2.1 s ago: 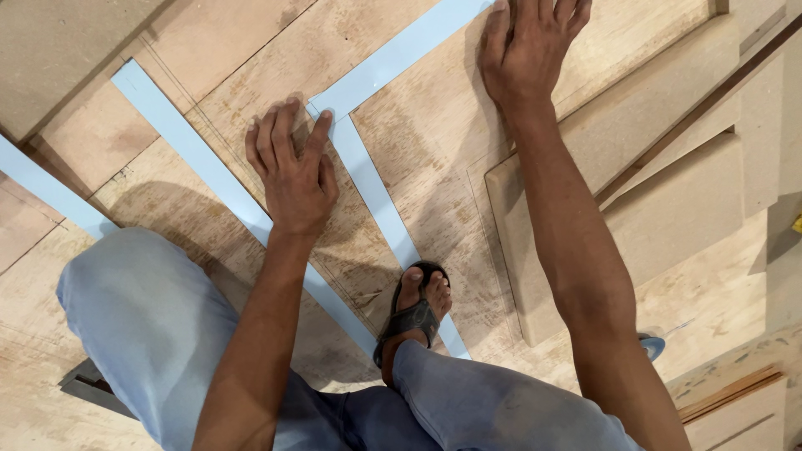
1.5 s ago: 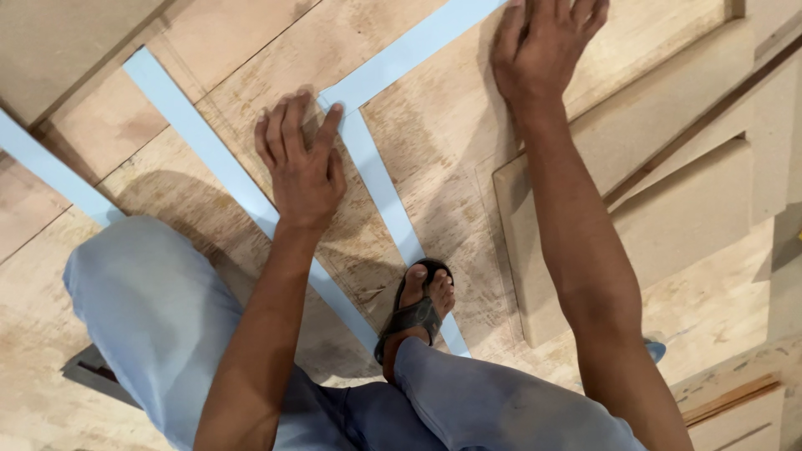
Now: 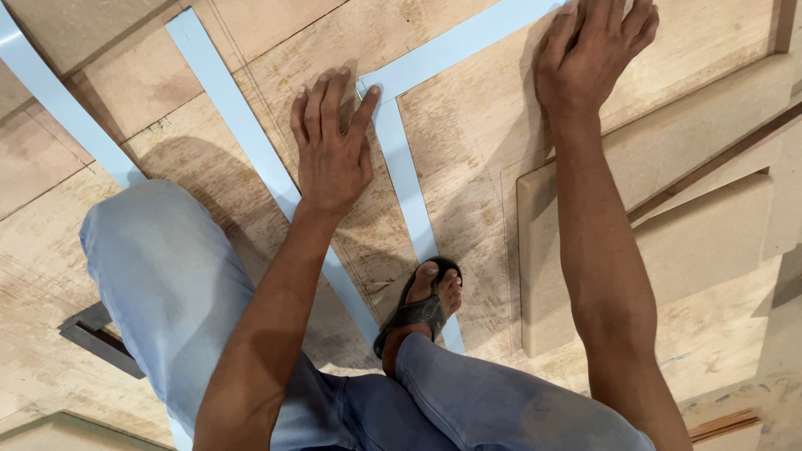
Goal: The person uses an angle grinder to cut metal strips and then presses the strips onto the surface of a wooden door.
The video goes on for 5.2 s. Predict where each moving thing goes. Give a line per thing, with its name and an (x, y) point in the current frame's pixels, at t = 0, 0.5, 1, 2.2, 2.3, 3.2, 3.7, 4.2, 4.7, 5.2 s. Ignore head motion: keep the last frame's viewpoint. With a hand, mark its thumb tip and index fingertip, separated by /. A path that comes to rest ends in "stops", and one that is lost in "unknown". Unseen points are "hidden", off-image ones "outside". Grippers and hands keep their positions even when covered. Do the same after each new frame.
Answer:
left hand: (358, 134)/(377, 89) (358, 134)/(377, 90) (362, 133)/(376, 91) (360, 131)/(375, 93) (360, 131)/(374, 93) (356, 121)/(356, 85) (400, 80)/(392, 66) (398, 81)/(391, 72) (403, 83)/(392, 70) (406, 86)/(396, 49)

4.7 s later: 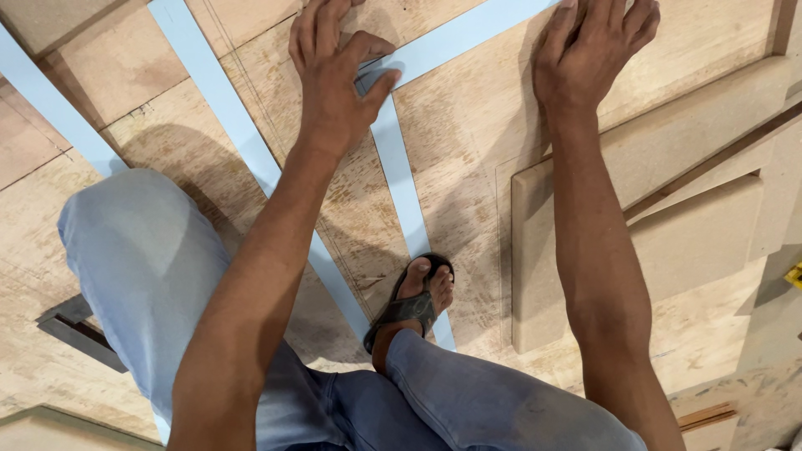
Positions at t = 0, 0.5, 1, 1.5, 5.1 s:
light blue metal strip: (459, 34) (463, 34) (465, 31) (491, 20) (445, 105)
left hand: (398, 75)/(388, 61) (402, 78)/(392, 39) (403, 73)/outside (402, 80)/outside (441, 244)/(459, 222)

